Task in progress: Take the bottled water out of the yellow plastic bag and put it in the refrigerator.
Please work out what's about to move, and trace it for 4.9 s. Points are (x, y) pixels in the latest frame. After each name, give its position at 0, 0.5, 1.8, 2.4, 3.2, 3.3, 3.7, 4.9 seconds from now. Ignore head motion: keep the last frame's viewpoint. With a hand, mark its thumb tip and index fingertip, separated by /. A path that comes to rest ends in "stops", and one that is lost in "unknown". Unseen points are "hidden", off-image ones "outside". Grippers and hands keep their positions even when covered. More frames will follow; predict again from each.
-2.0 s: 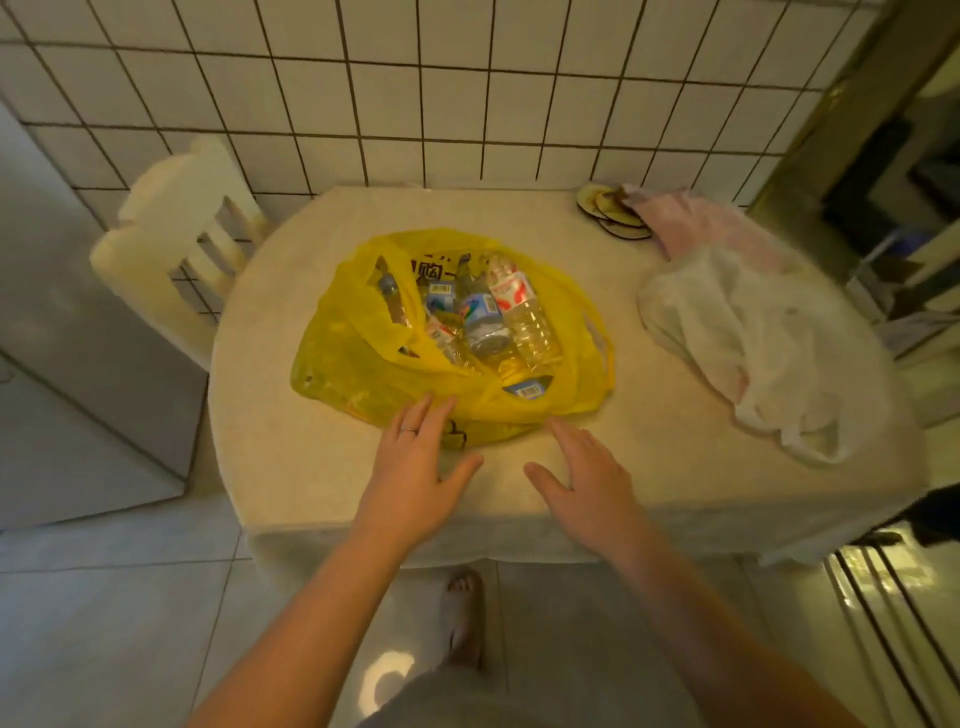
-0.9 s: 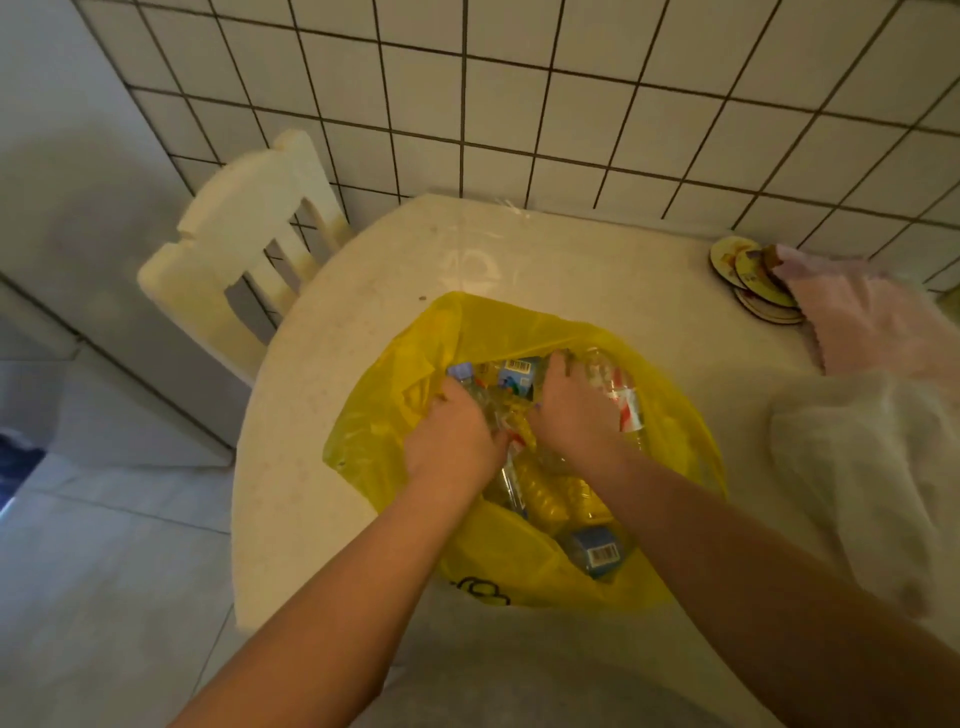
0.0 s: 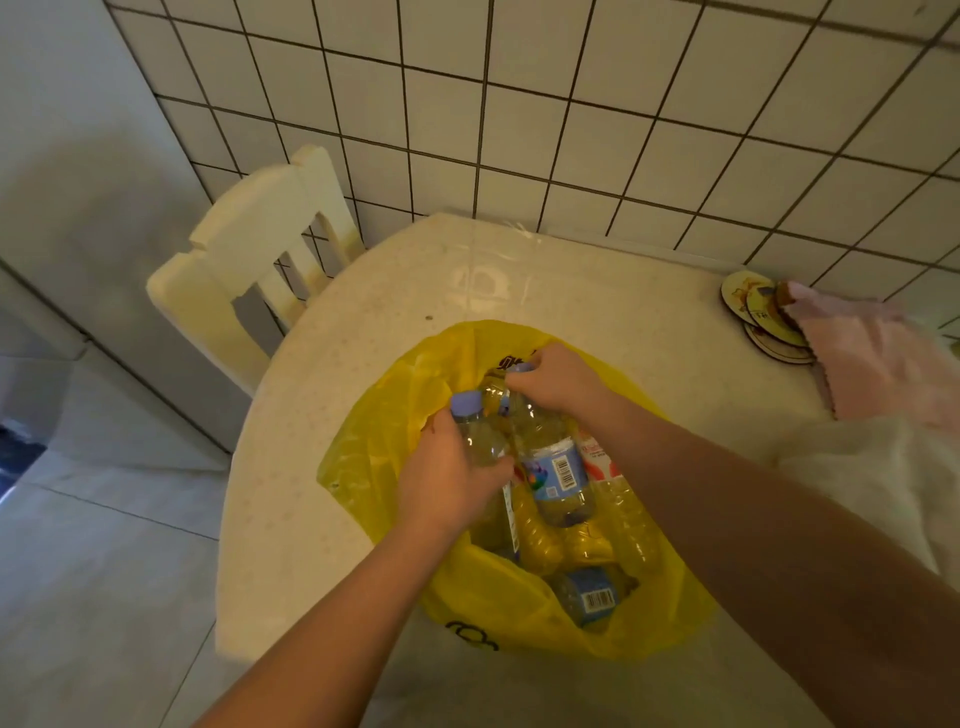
blue-capped water bottle with white label: (489, 473) (493, 491) outside hidden outside outside outside outside
blue-capped water bottle with blue label: (549, 455) (576, 451) hidden hidden outside outside outside outside
left hand: (515, 457)/(464, 417) (536, 464)/(486, 434) outside unknown
right hand: (511, 377)/(532, 388) (591, 422)/(604, 394) outside unknown

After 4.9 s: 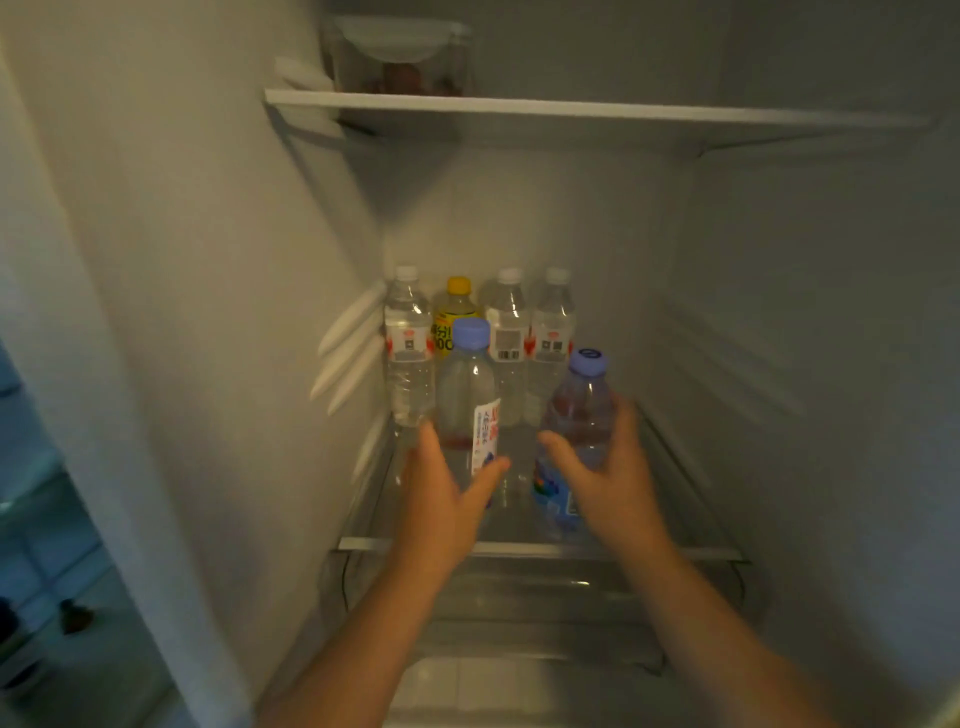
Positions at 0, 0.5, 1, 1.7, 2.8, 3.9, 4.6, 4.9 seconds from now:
blue-capped water bottle with white label: (470, 413) (412, 385) (392, 367) (400, 363) (400, 363) hidden hidden hidden
blue-capped water bottle with blue label: (574, 440) (595, 393) (596, 356) (594, 362) (594, 362) hidden hidden hidden
left hand: (511, 457)/(456, 409) (453, 447)/(392, 418) (419, 426)/(397, 431) (459, 487)/(442, 471) outside unknown
right hand: (545, 440)/(575, 400) (562, 452)/(580, 443) (566, 410)/(582, 415) (529, 449)/(543, 425) outside unknown

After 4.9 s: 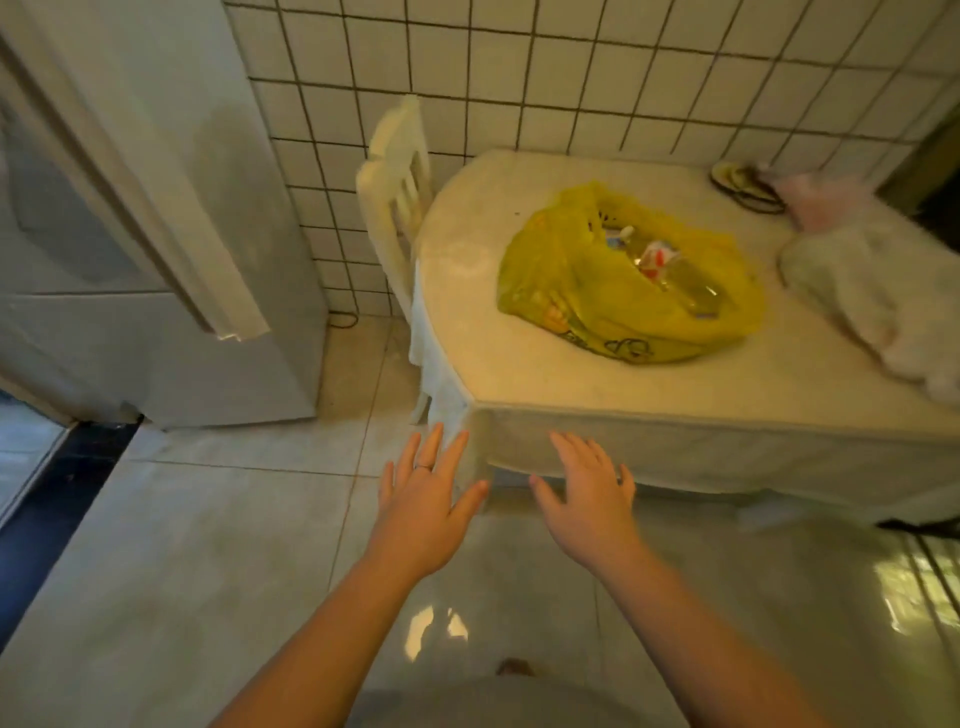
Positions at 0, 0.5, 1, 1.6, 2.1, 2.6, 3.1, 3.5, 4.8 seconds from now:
white-capped water bottle with red label: hidden (644, 271) (644, 271) (644, 271) (650, 270) (665, 254) (679, 251) (680, 250) (681, 234)
white-capped water bottle with red label: (670, 273) (670, 273) (670, 273) (652, 265) (661, 285) (694, 239) (720, 232) (726, 233) (695, 228)
left hand: (484, 475)/(461, 425) (638, 370)/(610, 341) (665, 248)/(650, 230) (621, 252)/(599, 236) (612, 252)/(601, 230) (632, 256)/(621, 230) (649, 241)/(633, 234) (642, 242)/(624, 234) (601, 177)/(579, 216)
right hand: (532, 469)/(552, 422) (671, 397)/(682, 366) (680, 273)/(681, 244) (648, 256)/(654, 230) (633, 260)/(648, 234) (690, 227)/(706, 191) (719, 212)/(747, 179) (726, 214)/(750, 181) (707, 162)/(674, 169)

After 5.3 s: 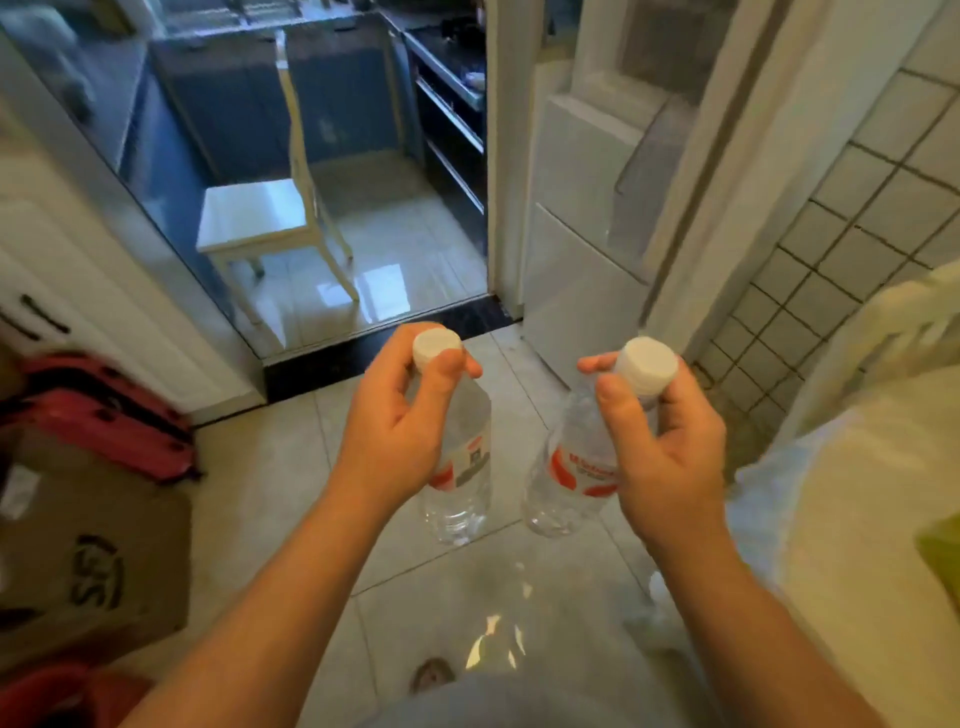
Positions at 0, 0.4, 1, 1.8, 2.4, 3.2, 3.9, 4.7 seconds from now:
white-capped water bottle with red label: (453, 443) (228, 269) (316, 39) outside outside outside outside outside
white-capped water bottle with red label: (591, 443) (344, 254) (370, 39) outside outside outside outside outside
left hand: (451, 340)/(471, 364) (239, 226)/(254, 233) (309, 17)/(319, 37) outside outside outside outside (668, 34)/(680, 5)
right hand: (608, 380)/(589, 369) (343, 208)/(349, 211) outside/(370, 3) outside outside outside outside (696, 21)/(729, 6)

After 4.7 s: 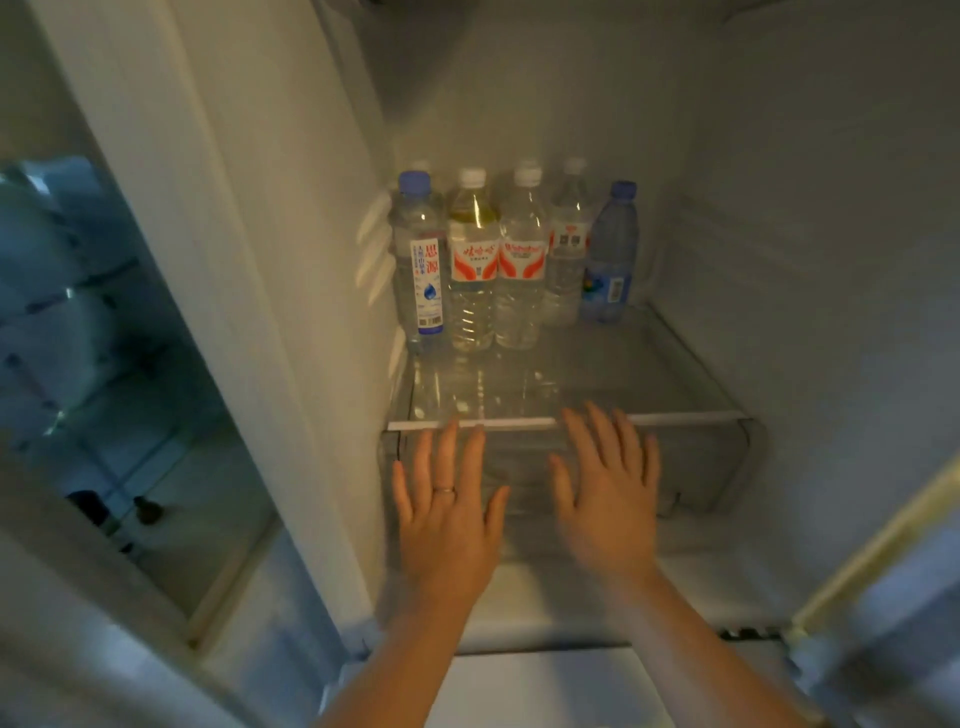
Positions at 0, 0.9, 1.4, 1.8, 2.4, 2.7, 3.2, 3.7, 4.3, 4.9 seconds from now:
left hand: (499, 486)/(474, 431) outside unknown
right hand: (554, 462)/(573, 413) outside unknown

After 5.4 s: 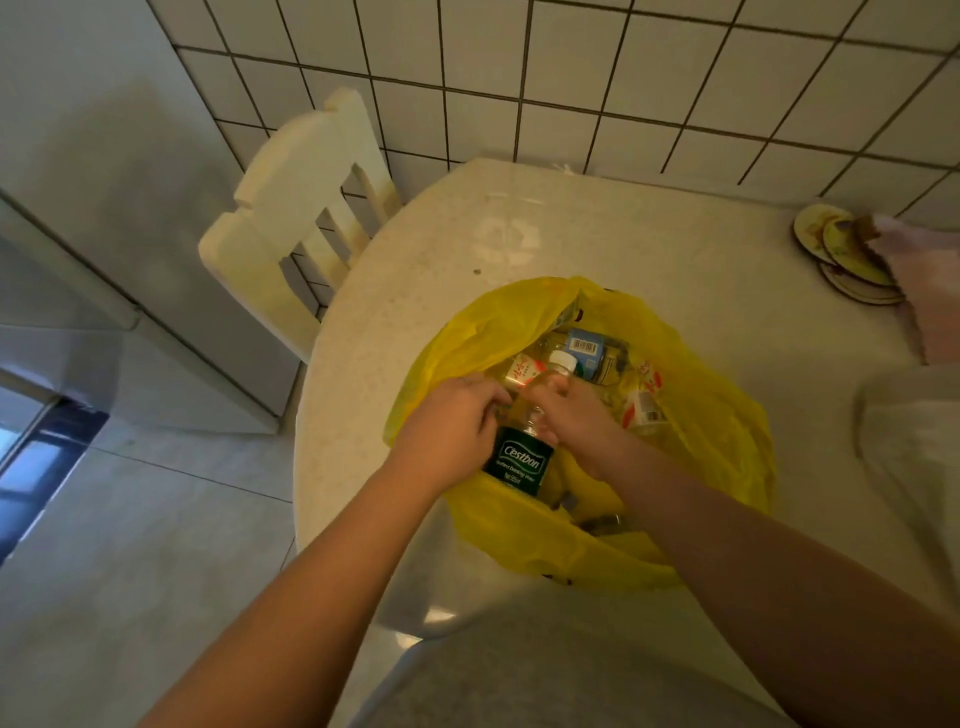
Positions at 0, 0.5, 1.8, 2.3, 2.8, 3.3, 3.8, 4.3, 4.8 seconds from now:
white-capped water bottle with red label: (525, 374) (515, 371) (502, 357) (463, 391) outside outside outside outside outside
water bottle with dark green label: (528, 435) (570, 417) (609, 430) (719, 563) outside outside outside outside outside
left hand: (490, 409)/(508, 399) (459, 377)/(438, 340) (516, 399)/(484, 363) (537, 495)/(476, 414) outside outside outside outside outside
right hand: (522, 395)/(525, 397) (577, 368)/(597, 353) (631, 366)/(648, 352) (814, 477)/(774, 450) outside outside outside outside outside

